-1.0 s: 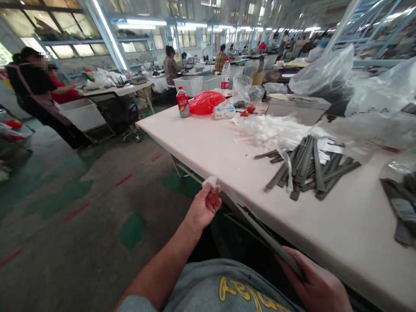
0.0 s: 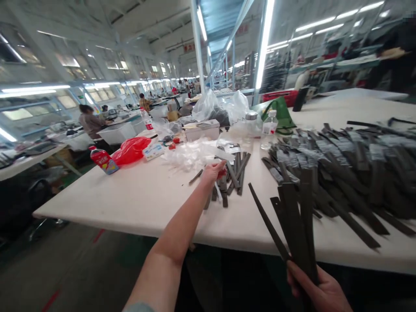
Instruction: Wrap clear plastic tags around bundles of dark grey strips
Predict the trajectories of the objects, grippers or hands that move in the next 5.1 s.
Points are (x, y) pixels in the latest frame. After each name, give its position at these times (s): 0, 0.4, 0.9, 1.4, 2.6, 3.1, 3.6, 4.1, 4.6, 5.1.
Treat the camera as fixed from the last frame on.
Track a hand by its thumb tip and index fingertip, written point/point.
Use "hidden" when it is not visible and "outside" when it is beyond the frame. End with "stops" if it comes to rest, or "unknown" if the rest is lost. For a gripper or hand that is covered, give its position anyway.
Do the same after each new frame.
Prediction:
bunch of dark grey strips: (299, 243) (291, 236) (275, 243) (275, 246) hidden hidden (260, 204) (358, 151) (299, 207) (314, 201)
clear plastic tag: (218, 184) (225, 180) (216, 179) (221, 183) hidden hidden (253, 213) hidden hidden hidden
left hand: (227, 159)/(224, 168) (231, 176)/(234, 181) (229, 183)/(232, 188) (233, 187)/(235, 193) unknown
right hand: (289, 262)/(291, 279) (283, 253)/(284, 265) (280, 270)/(280, 276) (287, 273)/(283, 266) unknown

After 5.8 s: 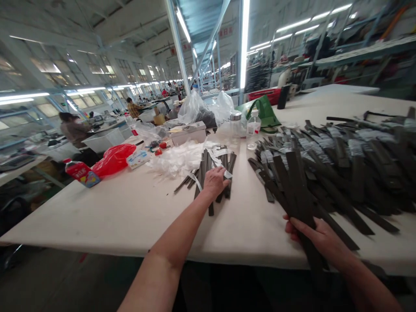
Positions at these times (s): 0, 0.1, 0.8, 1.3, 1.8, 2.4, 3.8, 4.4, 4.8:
bunch of dark grey strips: (299, 206) (299, 205) (254, 223) (255, 221) (278, 248) (285, 272) (261, 238) (265, 249) (251, 243)
clear plastic tag: (225, 172) (226, 175) (242, 234) (247, 255) (226, 211) (239, 211) (229, 209) (247, 254) (241, 256)
left hand: (228, 183)/(226, 173) (230, 181)/(227, 174) (233, 245)/(241, 242) (234, 265)/(237, 257) (225, 222)/(221, 226) (243, 218)/(238, 220) (254, 240)/(253, 244) (238, 231)/(241, 227) (233, 235)/(238, 240)
right hand: (289, 218)/(283, 222) (289, 218)/(283, 222) (246, 236)/(243, 232) (244, 245)/(244, 234) (269, 267)/(262, 267) (286, 305)/(279, 311) (260, 263)/(258, 272) (258, 270)/(262, 287) (249, 266)/(252, 283)

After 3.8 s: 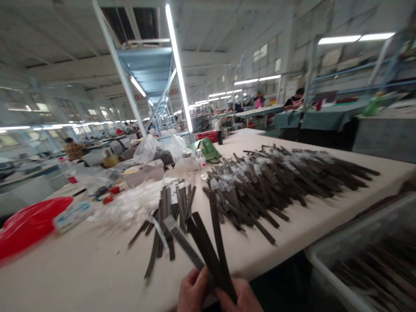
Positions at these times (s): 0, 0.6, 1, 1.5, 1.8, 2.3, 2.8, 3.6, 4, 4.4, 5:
bunch of dark grey strips: (214, 260) (220, 270) (209, 271) (238, 210) (233, 219) (225, 233) (224, 237) (190, 241) (171, 235) (148, 240) (186, 249)
clear plastic tag: (182, 240) (204, 278) (200, 288) (213, 210) (229, 191) stops
clear plastic tag: (158, 231) (158, 231) (158, 231) (158, 231) (158, 231) (158, 231) (148, 236) (180, 254) (168, 294) (156, 303) (166, 306)
left hand: (207, 264)/(209, 271) (192, 261)/(197, 257) (191, 269)/(198, 273) (172, 270)/(176, 264) (163, 303)/(169, 294) (159, 261)/(165, 250) (168, 246)/(170, 248) (175, 287)/(173, 268) outside/(174, 302) outside outside
right hand: (214, 287)/(218, 301) (215, 297)/outside (209, 298)/outside (237, 223)/(242, 232) unknown

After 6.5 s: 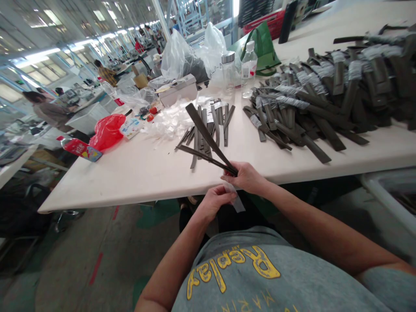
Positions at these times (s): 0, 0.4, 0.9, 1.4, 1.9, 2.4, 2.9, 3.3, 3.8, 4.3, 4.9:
bunch of dark grey strips: (218, 156) (218, 156) (264, 173) (263, 187) (263, 186) (254, 177) (248, 177) (244, 178) (240, 175) (239, 177) (244, 180)
clear plastic tag: (233, 196) (233, 194) (206, 161) (215, 155) (216, 154) (223, 155) (230, 171) (231, 177) (229, 175) (221, 168) (229, 175)
left hand: (238, 196)/(236, 195) (241, 201)/(242, 203) (213, 162)/(213, 167) (220, 154)/(220, 159) (229, 160)/(228, 164) (234, 163)/(235, 164) (232, 167)/(235, 172) (223, 161)/(226, 166) (220, 165)/(221, 167) (221, 164)/(219, 164) (216, 153)/(218, 153)
right hand: (223, 176)/(226, 176) (224, 176)/(228, 176) (258, 184)/(257, 192) (263, 200)/(259, 208) (260, 195)/(258, 204) (251, 187)/(248, 194) (245, 187)/(246, 197) (241, 188)/(242, 196) (238, 185)/(240, 196) (243, 188)/(242, 196) (242, 188)/(241, 195)

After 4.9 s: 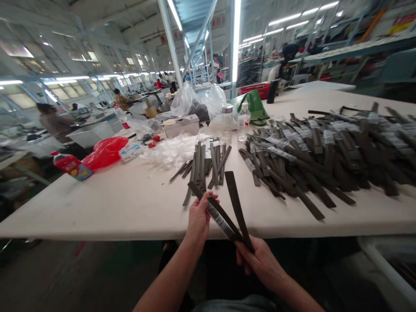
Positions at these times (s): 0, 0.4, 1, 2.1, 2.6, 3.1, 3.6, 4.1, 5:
bunch of dark grey strips: (237, 229) (284, 182) (287, 188) (270, 196) (271, 196) (271, 197) (247, 197) (239, 199) (248, 229)
clear plastic tag: (221, 222) (262, 167) hidden hidden hidden hidden hidden hidden hidden
clear plastic tag: hidden hidden hidden hidden hidden (196, 150) (202, 187) (214, 210) (198, 200)
left hand: (210, 196)/(211, 195) (217, 215)/(220, 214) (165, 210)/(167, 207) (171, 169)/(174, 171) (188, 154)/(188, 147) (191, 154)/(192, 154) (215, 204)/(220, 205) (211, 220)/(213, 219) (200, 201)/(201, 203)
right hand: (235, 240)/(233, 247) (276, 183)/(275, 197) (276, 184)/(273, 191) (260, 201)/(254, 208) unknown

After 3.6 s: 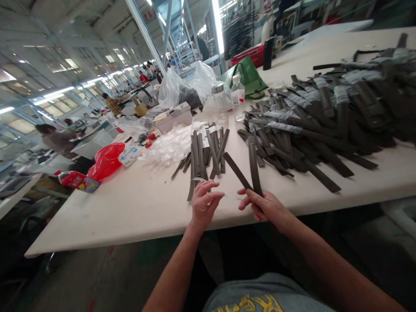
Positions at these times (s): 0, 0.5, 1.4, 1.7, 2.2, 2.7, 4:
bunch of dark grey strips: (251, 182) (242, 186) (256, 215) (246, 219) (242, 217) (238, 207) (277, 152)
clear plastic tag: (202, 180) (218, 201) (200, 194) (202, 193) (215, 202) (231, 211) (264, 151)
left hand: (219, 195)/(224, 195) (216, 212)/(218, 210) (201, 195)/(204, 196) (208, 196)/(210, 196) (221, 207)/(224, 209) (228, 207)/(232, 208) (221, 208)/(221, 202)
right hand: (245, 188)/(238, 192) (231, 203)/(228, 198) (261, 234)/(258, 242) (254, 237)/(253, 246) (249, 236)/(248, 246) (244, 227)/(244, 235) (280, 158)/(279, 168)

